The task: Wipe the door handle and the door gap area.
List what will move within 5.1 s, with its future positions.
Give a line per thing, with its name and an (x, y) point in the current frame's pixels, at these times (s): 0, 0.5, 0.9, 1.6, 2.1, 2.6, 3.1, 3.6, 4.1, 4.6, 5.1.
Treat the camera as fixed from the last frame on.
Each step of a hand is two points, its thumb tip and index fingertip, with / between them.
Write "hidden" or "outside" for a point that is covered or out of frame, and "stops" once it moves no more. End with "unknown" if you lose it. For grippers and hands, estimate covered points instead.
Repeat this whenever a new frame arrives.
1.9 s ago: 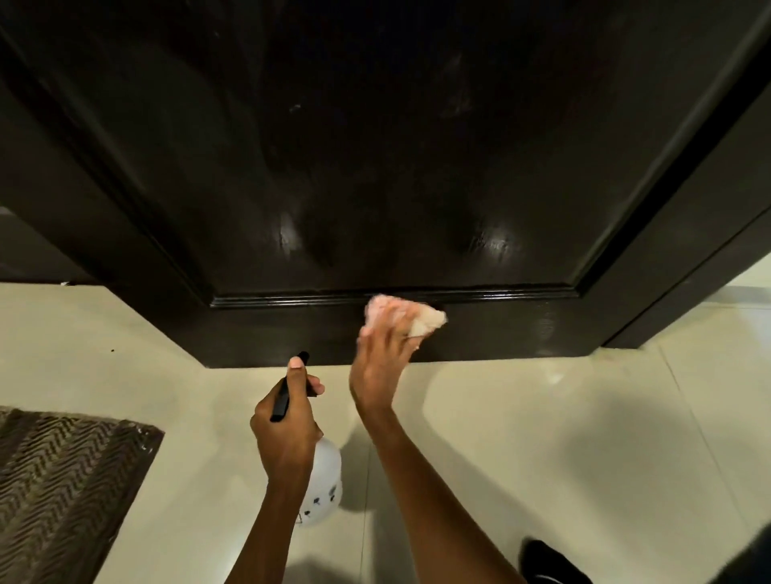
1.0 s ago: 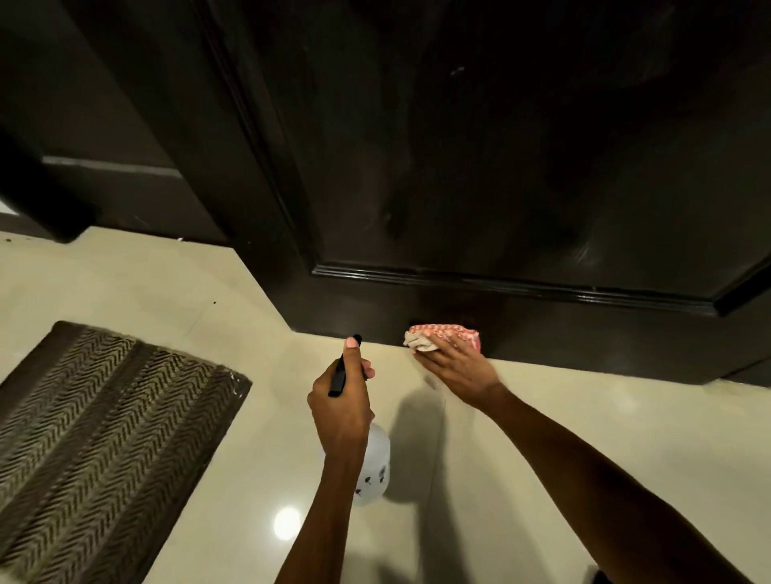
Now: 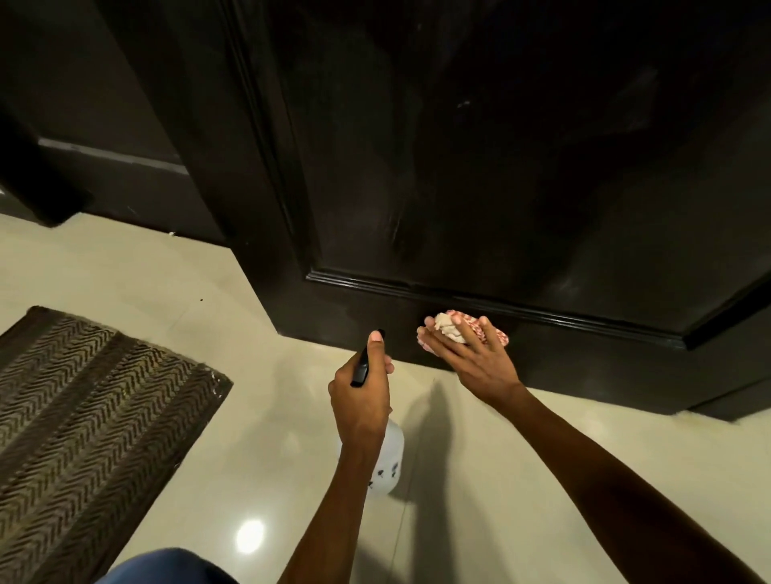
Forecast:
red and white checkered cloth: (461, 329) (397, 303) (569, 340) (439, 321) (456, 318) (520, 298) hidden hidden hidden hidden hidden
white spray bottle with black trigger: (382, 438) (356, 431) (408, 435) (381, 440) (403, 410) (372, 360) hidden hidden hidden hidden hidden
left hand: (369, 335)/(392, 363) (337, 332)/(362, 363) (402, 335)/(422, 363) (369, 337)/(392, 365) (379, 304)/(408, 328) (336, 250)/(371, 273) unknown
right hand: (468, 353)/(427, 323) (408, 336)/(365, 307) (542, 339)/(591, 328) (410, 348)/(435, 303) (431, 347)/(446, 292) (485, 310)/(513, 275) unknown

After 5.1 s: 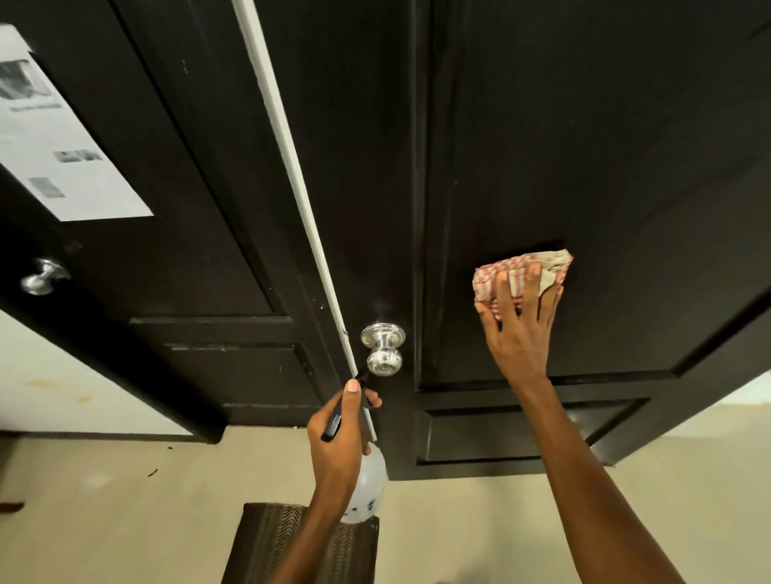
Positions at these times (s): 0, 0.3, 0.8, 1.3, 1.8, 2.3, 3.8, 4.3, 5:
red and white checkered cloth: (520, 277) (516, 283) (430, 348) (376, 340) (384, 374) (384, 340) (382, 337) (379, 337) (372, 386)
white spray bottle with black trigger: (364, 465) (345, 483) (323, 490) (294, 493) (279, 509) (281, 490) (275, 465) (266, 464) (262, 480)
left hand: (349, 386)/(374, 398) (342, 382)/(364, 416) (326, 384)/(347, 414) (297, 387)/(321, 418) (286, 400)/(311, 431) (291, 384)/(315, 415) (279, 361)/(306, 392) (270, 359)/(297, 392) (267, 372)/(294, 405)
right hand: (481, 301)/(505, 268) (493, 310)/(504, 277) (415, 373)/(430, 334) (355, 387)/(353, 353) (396, 363)/(406, 351) (353, 370)/(357, 347) (352, 366)/(353, 344) (349, 355)/(354, 339) (390, 358)/(386, 360)

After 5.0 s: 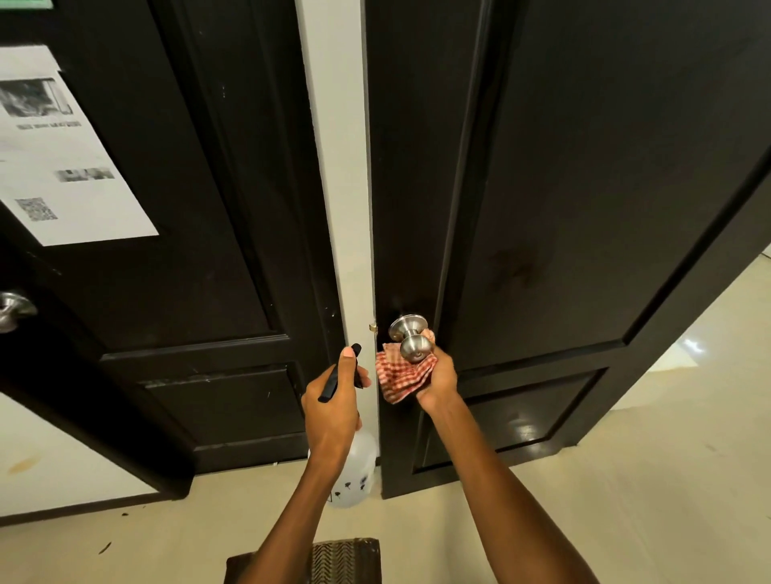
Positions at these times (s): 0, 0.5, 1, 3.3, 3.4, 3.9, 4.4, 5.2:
red and white checkered cloth: (404, 372) (419, 360) (423, 325) (441, 328) (418, 309) (418, 324) (421, 330) (426, 328)
white spray bottle with black trigger: (354, 448) (349, 446) (357, 435) (342, 442) (346, 436) (361, 420) (370, 414) (363, 405)
left hand: (344, 349)/(368, 379) (339, 350)/(362, 375) (350, 339)/(372, 366) (334, 343)/(358, 371) (337, 342)/(360, 370) (350, 330)/(371, 356) (372, 324)/(385, 353) (382, 316)/(390, 348)
right hand: (420, 343)/(410, 348) (429, 331)/(423, 332) (393, 358)/(395, 343) (451, 326)/(447, 312) (411, 321)/(417, 301) (416, 329)/(419, 315) (408, 348)/(422, 322) (413, 350)/(427, 322)

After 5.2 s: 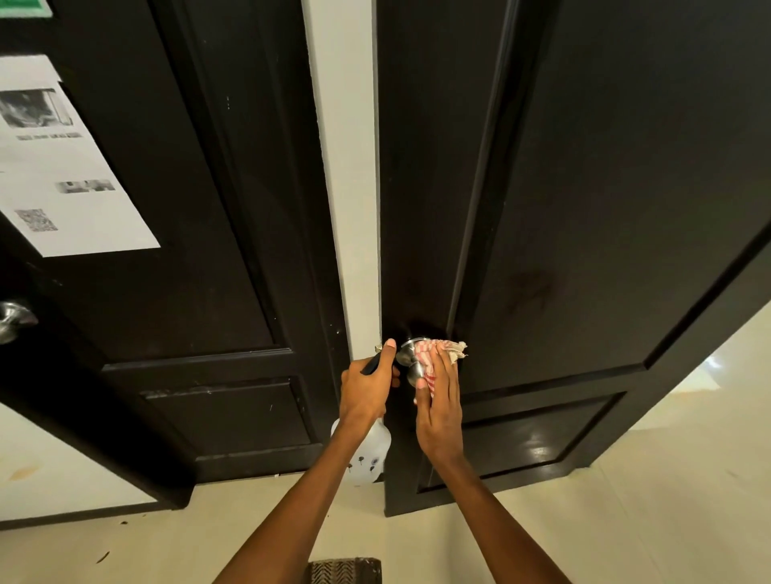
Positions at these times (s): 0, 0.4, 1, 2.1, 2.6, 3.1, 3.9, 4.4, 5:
red and white checkered cloth: (436, 355) (435, 353) (430, 349) (431, 353) (434, 365) (438, 378) (433, 389) (420, 352) (417, 353)
white spray bottle with black trigger: (367, 437) (364, 443) (356, 464) (342, 483) (337, 492) (333, 502) (338, 482) (344, 479) (349, 500)
left hand: (389, 341)/(397, 375) (375, 348)/(387, 379) (365, 357)/(373, 387) (349, 376)/(365, 408) unknown
right hand: (422, 379)/(437, 349) (422, 376)/(435, 345) (399, 387)/(395, 361) (433, 351)/(432, 341) unknown

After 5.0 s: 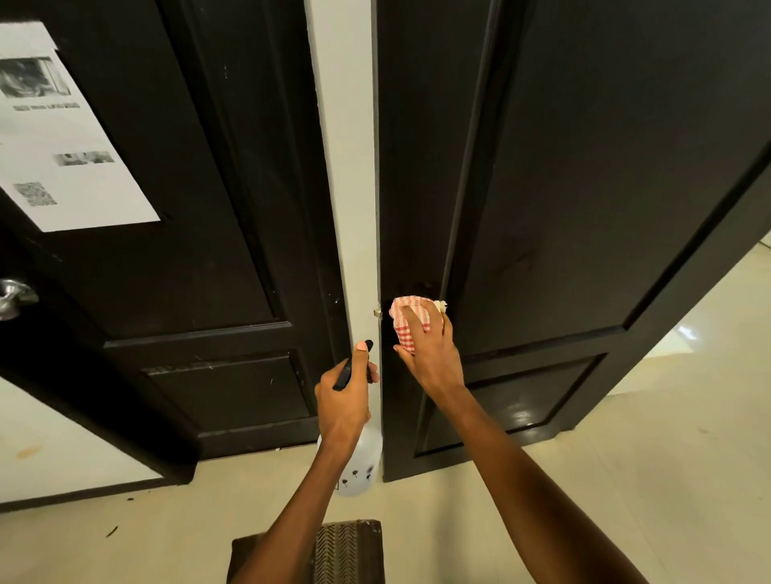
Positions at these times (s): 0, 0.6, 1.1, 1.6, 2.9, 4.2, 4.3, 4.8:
red and white checkered cloth: (414, 318) (437, 368) outside outside outside outside outside outside
white spray bottle with black trigger: (359, 443) (384, 503) outside outside outside outside outside outside
dark panelled door with silver knob: (558, 193) (575, 227) (724, 369) outside outside stops
left hand: (359, 345)/(377, 372) (372, 397)/(395, 424) (516, 550)/outside outside outside outside outside outside
right hand: (397, 353)/(409, 309) (426, 400)/(441, 361) outside/(707, 559) outside outside outside outside outside

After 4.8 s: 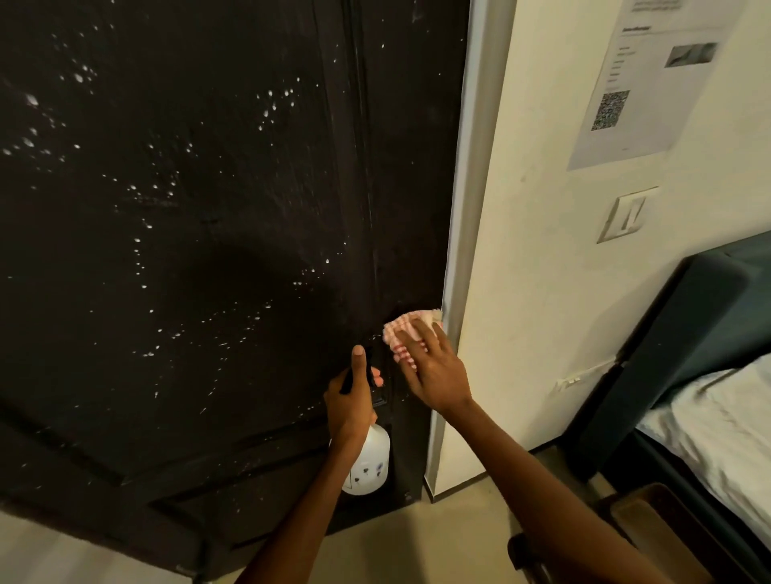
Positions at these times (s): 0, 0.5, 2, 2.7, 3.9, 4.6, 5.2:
red and white checkered cloth: (410, 332) (405, 335) (407, 368) (425, 346) (423, 347) (426, 373) (409, 381)
white spray bottle with black trigger: (365, 442) (362, 443) (361, 438) (360, 445) (382, 431) (376, 439) (373, 433)
left hand: (357, 348)/(377, 372) (350, 348)/(372, 376) (347, 348)/(372, 373) (344, 356)/(369, 379) (370, 342)/(392, 366) (367, 348)/(388, 373) (370, 344)/(379, 368)
right hand: (401, 359)/(404, 328) (399, 389)/(390, 357) (433, 345)/(411, 337) (418, 356)/(435, 337) (419, 360)/(424, 335) (425, 369)/(442, 347) (415, 371)/(426, 360)

